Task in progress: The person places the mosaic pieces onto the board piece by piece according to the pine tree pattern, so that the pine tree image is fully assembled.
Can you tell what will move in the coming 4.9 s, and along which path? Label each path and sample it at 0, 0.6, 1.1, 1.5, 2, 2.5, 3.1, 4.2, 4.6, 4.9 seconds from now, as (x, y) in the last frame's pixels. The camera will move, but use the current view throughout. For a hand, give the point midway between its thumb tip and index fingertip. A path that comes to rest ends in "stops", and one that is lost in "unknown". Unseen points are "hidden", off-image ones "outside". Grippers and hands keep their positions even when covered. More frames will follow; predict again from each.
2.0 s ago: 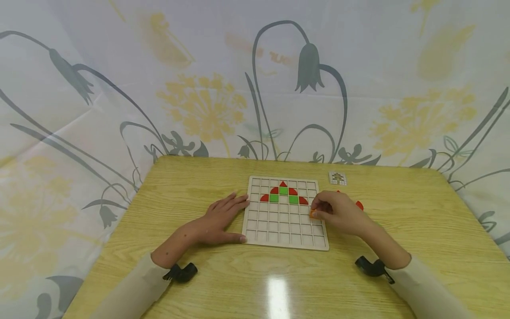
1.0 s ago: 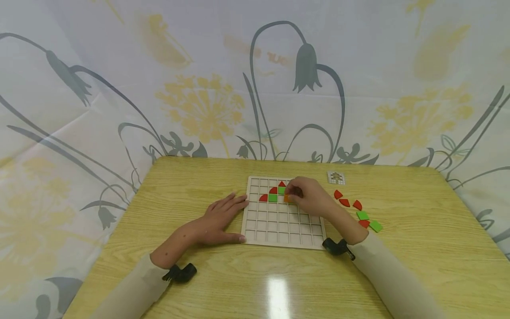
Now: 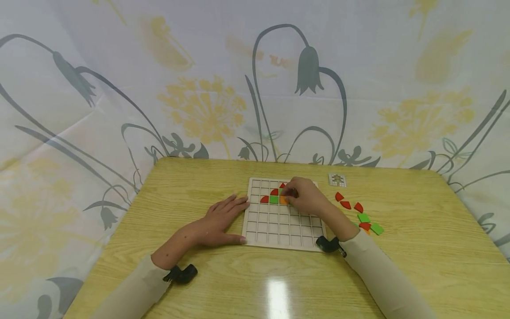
red quarter-circle mosaic tile: (339, 197) (339, 197) (339, 197) (339, 197) (339, 197) (339, 197) (338, 196) (334, 201) (330, 200) (321, 202)
right hand: (286, 198) (290, 197) (304, 201) (317, 204) (331, 201) (340, 195) (338, 195) (335, 203) (330, 200) (322, 202)

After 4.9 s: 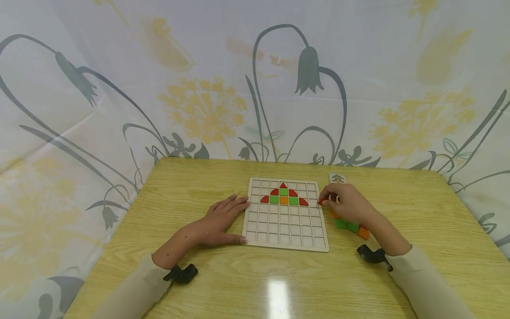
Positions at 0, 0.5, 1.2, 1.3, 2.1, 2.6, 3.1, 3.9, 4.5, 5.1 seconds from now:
red quarter-circle mosaic tile: (321, 202) (308, 203) (297, 206) (296, 207) stops
right hand: (322, 201) (312, 202) (300, 206) (299, 206) (296, 210) (301, 209) (321, 209) (342, 205) (345, 209) (336, 205)

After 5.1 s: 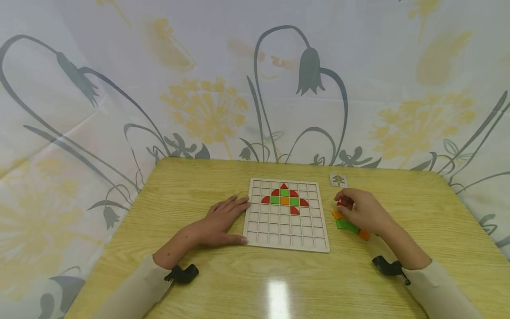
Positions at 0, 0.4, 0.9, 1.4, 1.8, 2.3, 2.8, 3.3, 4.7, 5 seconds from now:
red quarter-circle mosaic tile: (340, 203) (327, 205) (316, 205) (303, 203) (293, 203) (281, 205) (275, 208) stops
right hand: (337, 205) (327, 205) (315, 203) (303, 201) (293, 201) (281, 202) (276, 205) (276, 207) (305, 214) (316, 216)

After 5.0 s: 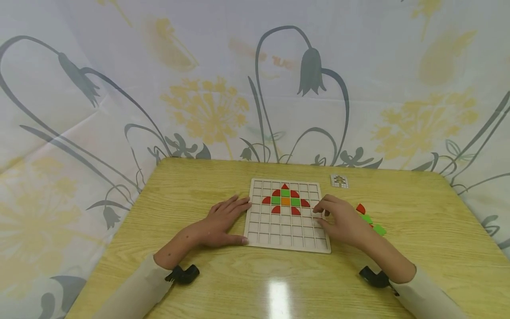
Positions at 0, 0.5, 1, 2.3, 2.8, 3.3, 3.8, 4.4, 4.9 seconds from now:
green square mosaic tile: (344, 224) (344, 224) (344, 224) (340, 225) (338, 227) (324, 220) (310, 214) (293, 210) (286, 209)
right hand: (317, 217) (332, 219) (340, 225) (339, 225) (338, 225) (325, 218) (312, 212) (296, 207) (288, 206)

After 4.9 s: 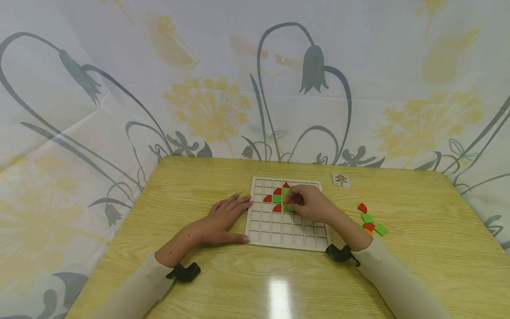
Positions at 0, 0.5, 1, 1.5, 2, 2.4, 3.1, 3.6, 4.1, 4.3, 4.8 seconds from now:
right hand: (289, 205) (288, 204) (288, 206) (288, 206) (296, 207) (307, 210) (328, 214) (341, 210) (354, 204) (358, 203) (359, 207)

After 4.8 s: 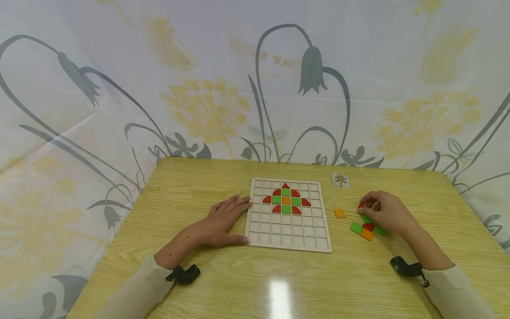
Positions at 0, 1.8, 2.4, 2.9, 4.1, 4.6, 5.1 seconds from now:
red quarter-circle mosaic tile: (362, 206) (332, 213) (317, 216) (310, 218) stops
right hand: (358, 208) (332, 213) (318, 216) (311, 217) (313, 218) (328, 218) (341, 219)

